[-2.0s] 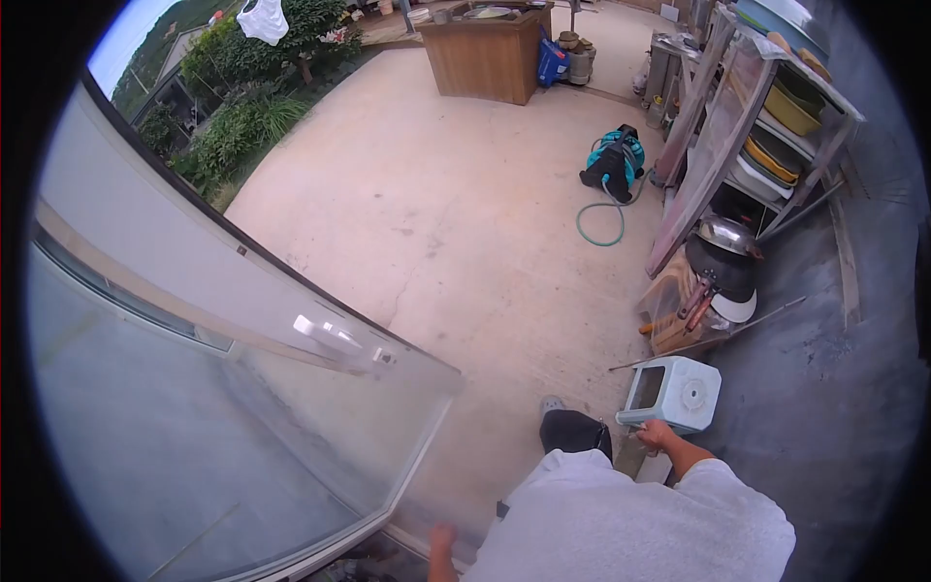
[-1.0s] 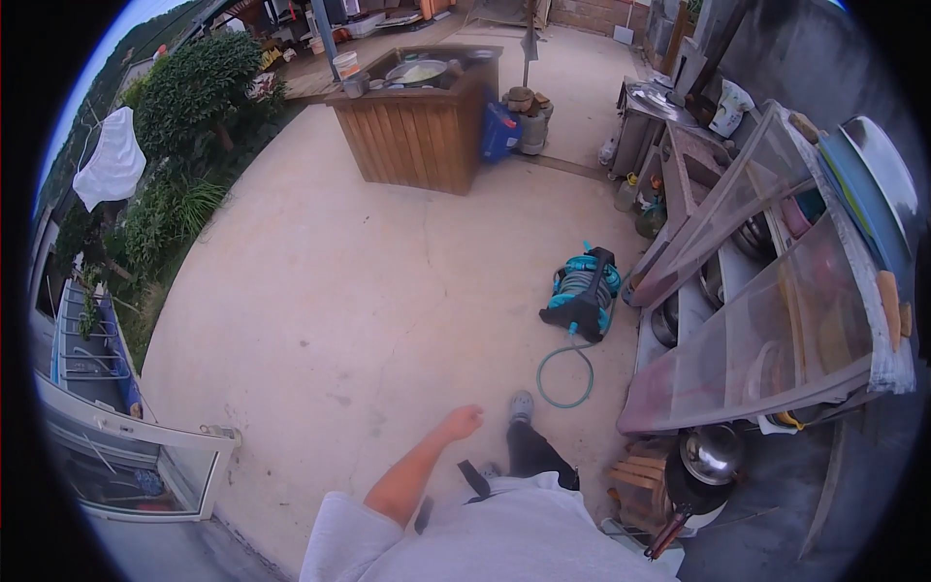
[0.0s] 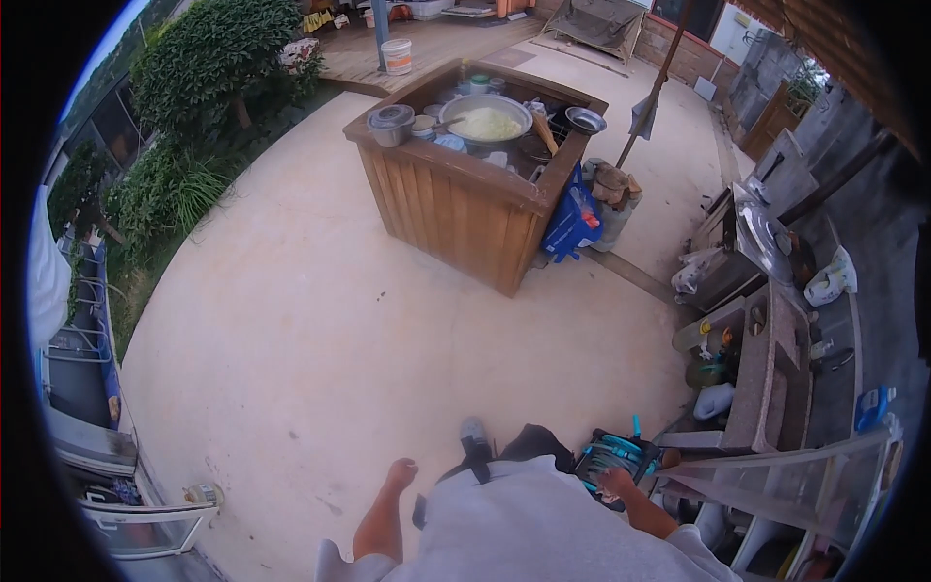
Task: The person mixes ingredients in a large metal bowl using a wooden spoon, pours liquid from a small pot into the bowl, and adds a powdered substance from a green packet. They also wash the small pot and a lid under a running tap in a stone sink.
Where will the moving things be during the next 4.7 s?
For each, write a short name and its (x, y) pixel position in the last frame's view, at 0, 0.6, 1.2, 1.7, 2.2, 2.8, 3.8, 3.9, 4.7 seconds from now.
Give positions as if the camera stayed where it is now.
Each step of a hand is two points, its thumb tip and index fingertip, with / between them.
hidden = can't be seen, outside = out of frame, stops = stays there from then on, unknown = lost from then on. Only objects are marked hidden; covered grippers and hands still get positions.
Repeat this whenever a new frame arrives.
large metal mixing bowl: (484, 121) (484, 121) (484, 121) (483, 126) (497, 110) (521, 167) stops
long wooden spoon: (455, 121) (455, 121) (455, 121) (455, 121) (455, 121) (455, 121) (506, 142) (508, 138) (508, 148)
crumpled beige rag: (607, 492) (565, 265) (480, 114) (485, 104) (504, 89) (553, 143) (484, 94) (485, 89) (481, 97)
left hand: (422, 468)/(421, 466) (416, 237)/(415, 237) (448, 90)/(446, 87) (450, 84)/(447, 86) (465, 66)/(465, 64) (489, 110)/(486, 112) (408, 89)/(406, 84) (403, 89)/(401, 84) (388, 91)/(381, 101)
right hand: (597, 476)/(604, 481) (558, 254)/(561, 262) (483, 105)/(482, 109) (487, 97)/(493, 102) (508, 84)/(511, 87) (555, 136)/(558, 140) (485, 96)/(484, 88) (488, 90)/(487, 83) (485, 98)/(487, 91)

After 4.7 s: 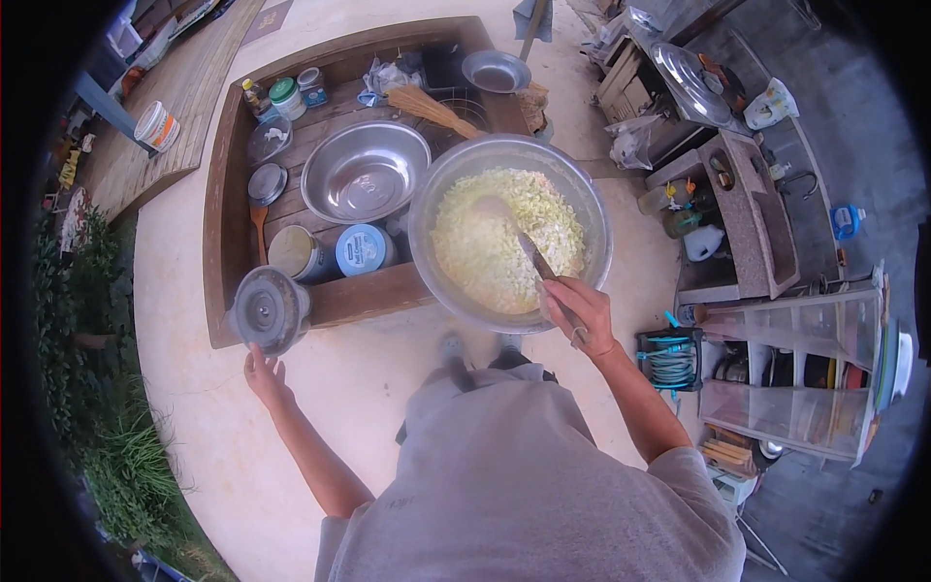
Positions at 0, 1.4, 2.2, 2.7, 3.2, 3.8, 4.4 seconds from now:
long wooden spoon: (534, 258) (548, 261) (565, 285) stops
small steel chopper bowl: (276, 313) (276, 313) (286, 299) (433, 215) (554, 214) (529, 216) (535, 213)
round gray plastic lid: (265, 310) (260, 302) (245, 330) (341, 249) (467, 199) (521, 209) (535, 206)
crumpled beige rag: (553, 310) (532, 327) (313, 327) (524, 281) (651, 284) (641, 279) (636, 292)
left hand: (254, 341)/(255, 348) (238, 325)/(249, 333) (226, 344)/(232, 328) (364, 238)/(369, 215) (553, 203)/(558, 196) (583, 185)/(548, 186) (596, 186)/(557, 169)
right hand: (555, 298)/(553, 283) (536, 302)/(532, 285) (293, 304)/(303, 303) (515, 235)/(524, 253) (657, 246)/(651, 256) (644, 241)/(644, 260) (638, 259)/(630, 255)

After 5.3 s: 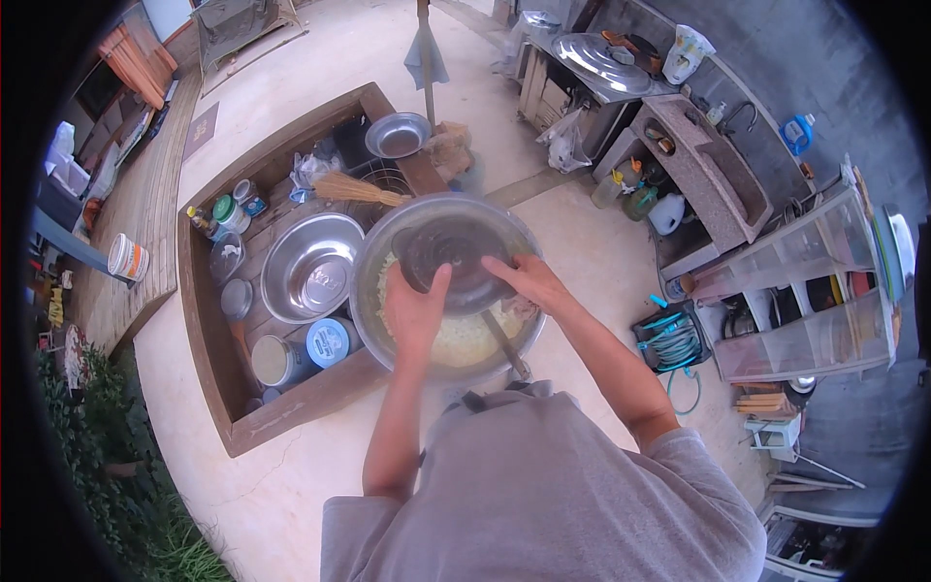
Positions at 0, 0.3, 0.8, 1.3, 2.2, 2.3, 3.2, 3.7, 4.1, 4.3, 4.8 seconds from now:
large metal mixing bowl: (448, 290) (448, 290) (448, 290) (448, 290) (498, 256) (530, 239) (716, 167) (710, 140) (702, 120) (693, 107) (693, 99)
small steel chopper bowl: (452, 268) (452, 262) (440, 265) (461, 254) (593, 198) (636, 181) (763, 153) (748, 127) (733, 107) (723, 95) (730, 96)
round gray plastic lid: (451, 262) (488, 254) (473, 262) (487, 258) (564, 214) (598, 196) (750, 170) (735, 140) (722, 120) (713, 109) (723, 112)
crumpled beige rag: (516, 306) (518, 304) (506, 307) (513, 302) (633, 240) (671, 219) (770, 171) (756, 142) (742, 119) (733, 108) (740, 108)
left hand: (448, 268)/(408, 258) (443, 271)/(404, 247) (423, 275)/(398, 265) (387, 276)/(366, 265) (463, 244)/(463, 255) (520, 222)/(515, 231) (715, 124)/(711, 127) (706, 108)/(703, 110) (693, 92)/(691, 94) (681, 81)/(679, 84) (683, 72)/(678, 70)
right hand: (487, 261)/(503, 275) (499, 256)/(498, 263) (494, 267)/(490, 265) (519, 259)/(504, 267) (638, 209)/(624, 213) (673, 190)/(661, 194) (775, 166)/(770, 165) (759, 138)/(755, 137) (743, 115)/(740, 115) (734, 103)/(731, 103) (742, 104)/(739, 104)

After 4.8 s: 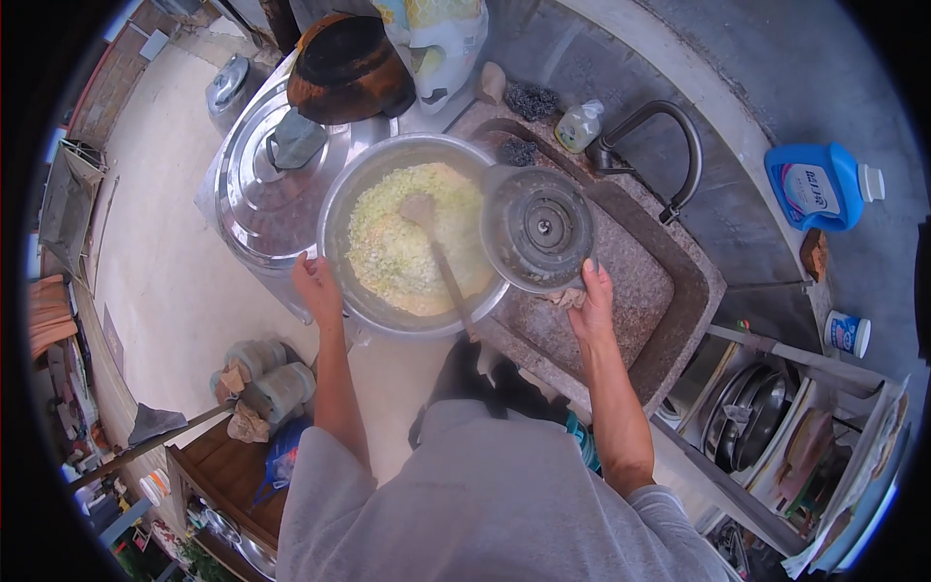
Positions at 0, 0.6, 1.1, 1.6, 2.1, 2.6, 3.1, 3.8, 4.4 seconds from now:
small steel chopper bowl: (531, 227) (611, 333) (582, 320) (602, 333) (587, 327) (598, 330) (617, 299) (356, 242) (350, 228)
round gray plastic lid: (540, 228) (588, 320) (559, 313) (576, 328) (641, 320) (621, 316) stops
white chopper blade: hidden hidden hidden hidden (604, 324) (604, 324) (600, 273) (432, 239) (541, 258)
crumpled beige rag: (567, 298) (628, 378) (602, 363) (610, 383) (655, 365) (629, 374) (590, 356) (467, 297) (554, 306)
left hand: (323, 254)/(310, 251) (588, 292)/(587, 293) (551, 288)/(542, 286) (582, 307)/(575, 298) (571, 303)/(566, 295) (581, 324)/(580, 320) (579, 317)/(574, 314) (342, 293)/(334, 279) (338, 285)/(336, 279)
right hand: (586, 260)/(573, 249) (641, 357)/(630, 345) (612, 339)/(610, 340) (623, 360)/(622, 353) (665, 351)/(668, 349) (634, 359)/(640, 350) (615, 309)/(615, 296) (465, 245)/(451, 239) (567, 265)/(556, 260)

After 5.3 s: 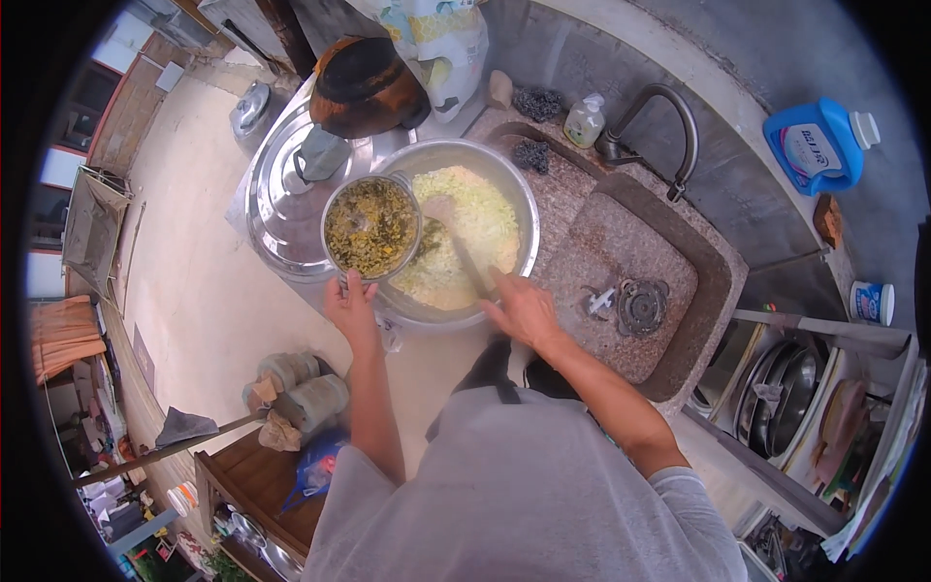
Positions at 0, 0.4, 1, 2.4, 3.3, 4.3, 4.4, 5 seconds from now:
long wooden spoon: (464, 256) (471, 243) (454, 228) (457, 237) (448, 250) (461, 228) stops
small steel chopper bowl: (372, 227) (365, 219) (397, 203) (415, 195) (430, 209) (418, 172) (422, 172) (405, 181)
left hand: (352, 272)/(353, 271) (340, 254)/(345, 256) (367, 231)/(362, 230) (390, 252)/(388, 252) (400, 262)/(391, 248) (385, 211)/(377, 196) (388, 213)/(379, 197) (363, 208)/(366, 212)
right hand: (488, 303)/(497, 268) (498, 293)/(487, 257) (484, 269)/(463, 235) (494, 293)/(480, 249) (508, 325)/(502, 284) (492, 296)/(490, 252) (482, 290)/(481, 246) (502, 289)/(489, 243)

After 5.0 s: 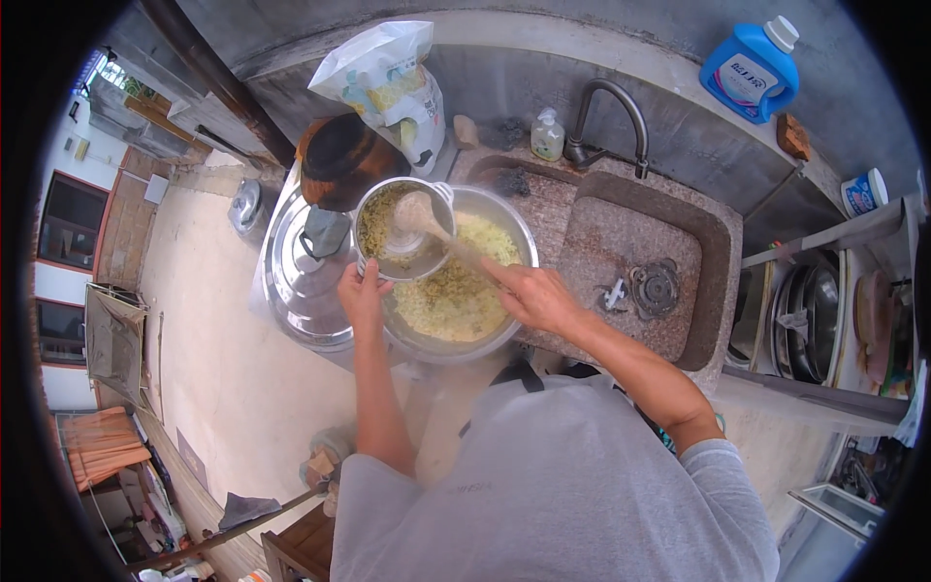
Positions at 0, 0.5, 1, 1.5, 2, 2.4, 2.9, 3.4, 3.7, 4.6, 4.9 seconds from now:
long wooden spoon: (460, 250) (417, 284) (458, 285) (457, 267) (437, 240) (450, 300) (475, 310) (455, 289) (492, 305) (449, 274) (488, 290)
small steel chopper bowl: (403, 228) (405, 231) (391, 228) (417, 244) (387, 253) (383, 273) (375, 281) (385, 272) (371, 259) (389, 276) (380, 275)
left hand: (373, 260)/(377, 263) (399, 277)/(399, 286) (376, 271)/(378, 274) (372, 250)/(367, 256) (356, 258)/(347, 258) (383, 296)/(373, 300) (379, 310)/(371, 312) (381, 308)/(375, 309) (365, 293)/(358, 292) stops
right hand: (505, 292)/(483, 256) (426, 311)/(425, 283) (499, 315)/(478, 286) (518, 278)/(487, 269) (487, 248)/(455, 238) (479, 327)/(468, 299) (520, 337)/(499, 312) (502, 320)/(478, 297) (531, 330)/(507, 307) (510, 284)/(472, 277) (547, 307)/(511, 297)

